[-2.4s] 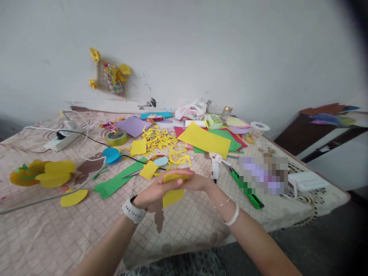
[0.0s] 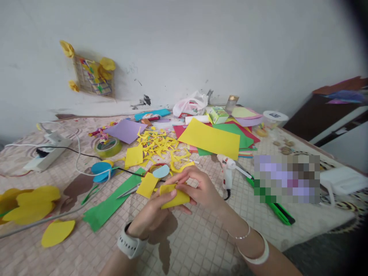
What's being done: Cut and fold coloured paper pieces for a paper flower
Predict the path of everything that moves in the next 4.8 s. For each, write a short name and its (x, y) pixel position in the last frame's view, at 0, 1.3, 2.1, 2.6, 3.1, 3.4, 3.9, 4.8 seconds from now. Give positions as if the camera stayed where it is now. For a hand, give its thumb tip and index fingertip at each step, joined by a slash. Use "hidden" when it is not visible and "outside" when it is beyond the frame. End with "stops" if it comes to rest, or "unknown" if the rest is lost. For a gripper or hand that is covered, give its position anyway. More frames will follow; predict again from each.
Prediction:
folded yellow paper piece: (175, 196) (168, 185) (163, 188) (171, 179) (175, 175) (173, 177) (174, 174) (171, 182)
left hand: (179, 190)/(187, 180) (168, 184)/(169, 170) (171, 178)/(178, 186) (170, 178)/(169, 181) (169, 176)/(169, 177) (168, 176)/(168, 183) (172, 178)/(170, 187) (162, 173)/(164, 181)
right hand: (178, 185)/(181, 188) (177, 180)/(179, 187) (171, 188)/(174, 199) (178, 180)/(187, 193) (180, 177)/(186, 190) (179, 177)/(185, 189) (180, 175)/(183, 186) (176, 178)/(177, 185)

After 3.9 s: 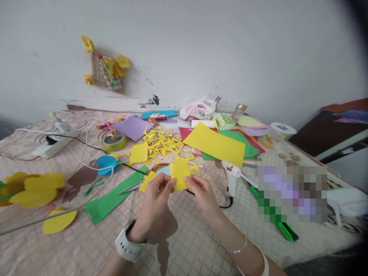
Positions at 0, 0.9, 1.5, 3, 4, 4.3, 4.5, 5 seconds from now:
folded yellow paper piece: (180, 175) (176, 182) (178, 177) (172, 179) (168, 177) (162, 179) (174, 185) (178, 189)
small yellow paper piece: hidden hidden hidden hidden (203, 176) (198, 198) stops
left hand: (177, 179)/(175, 187) (169, 173)/(169, 180) (186, 186)/(169, 164) (166, 176)/(171, 172) (165, 172)/(167, 170) (165, 172)/(167, 170) (171, 176)/(172, 174) (181, 180)/(187, 186)
right hand: (186, 176)/(187, 188) (182, 179)/(181, 186) (183, 178)/(182, 182) (185, 179)/(186, 181) (206, 169)/(203, 163) (202, 178)/(198, 177) (189, 173)/(187, 168) (181, 177)/(185, 179)

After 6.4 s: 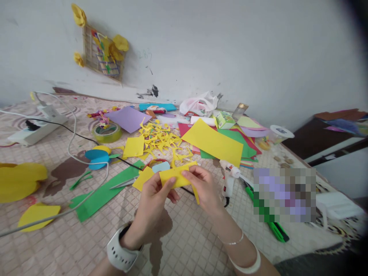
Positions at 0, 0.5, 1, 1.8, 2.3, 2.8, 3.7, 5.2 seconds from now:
folded yellow paper piece: (175, 177) (174, 178) (173, 179) (172, 180) (170, 183) (173, 180) (195, 183) hidden
left hand: (178, 178)/(174, 181) (176, 179)/(174, 182) (179, 180)/(177, 177) (170, 174)/(167, 178) (164, 172)/(162, 176) (168, 174)/(166, 176) (181, 185)/(179, 190) unknown
right hand: (182, 173)/(185, 178) (181, 174)/(186, 179) (178, 181)/(182, 184) (178, 180)/(183, 184) (177, 184)/(181, 186) (179, 181)/(183, 183) (195, 167)/(198, 171) (165, 165)/(162, 165)

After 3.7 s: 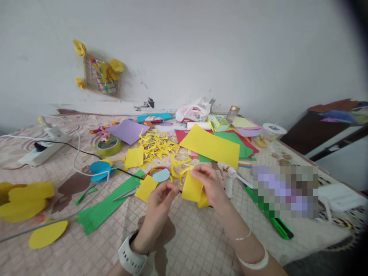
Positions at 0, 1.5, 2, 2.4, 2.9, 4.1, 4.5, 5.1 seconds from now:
folded yellow paper piece: (193, 187) hidden (156, 178) (162, 166) (169, 170) (169, 169) stops
light blue paper petal template: (161, 176) (158, 175) (163, 175) (162, 178) (167, 180) (167, 182) (168, 181) (171, 181)
right hand: (191, 172)/(194, 175) (164, 172)/(161, 172) (168, 173)/(169, 172) (170, 171)/(171, 165) (170, 175)/(176, 181) (169, 176)/(177, 182) (170, 176)/(178, 182) (172, 176)/(180, 181)

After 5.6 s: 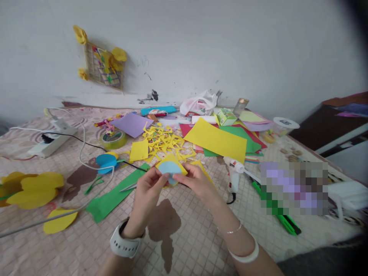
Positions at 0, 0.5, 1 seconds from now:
folded yellow paper piece: (171, 160) (166, 170) (169, 178)
light blue paper petal template: (170, 170) (170, 175) (169, 185)
left hand: (170, 175)/(167, 180) (177, 179)/(175, 174) (173, 189)/(170, 191)
right hand: (172, 175)/(173, 173) (177, 174)/(181, 176) (175, 183)/(177, 184)

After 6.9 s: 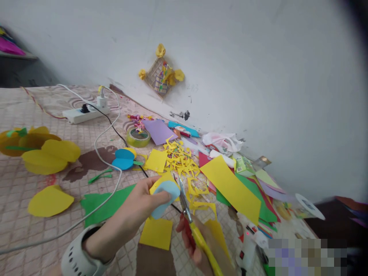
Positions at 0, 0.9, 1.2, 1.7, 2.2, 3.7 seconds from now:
scissors with red and yellow handles: (189, 216) (192, 220) stops
left hand: (176, 195)/(174, 193) (178, 202)/(177, 200) (177, 203)/(177, 200) (179, 202)/(176, 201) (178, 204)/(176, 202) (177, 205)/(176, 204)
right hand: (179, 243)/(172, 233) (201, 269)/(182, 233) (205, 267)/(181, 233) (200, 271)/(182, 233) (210, 265)/(183, 237) (209, 265)/(194, 244)

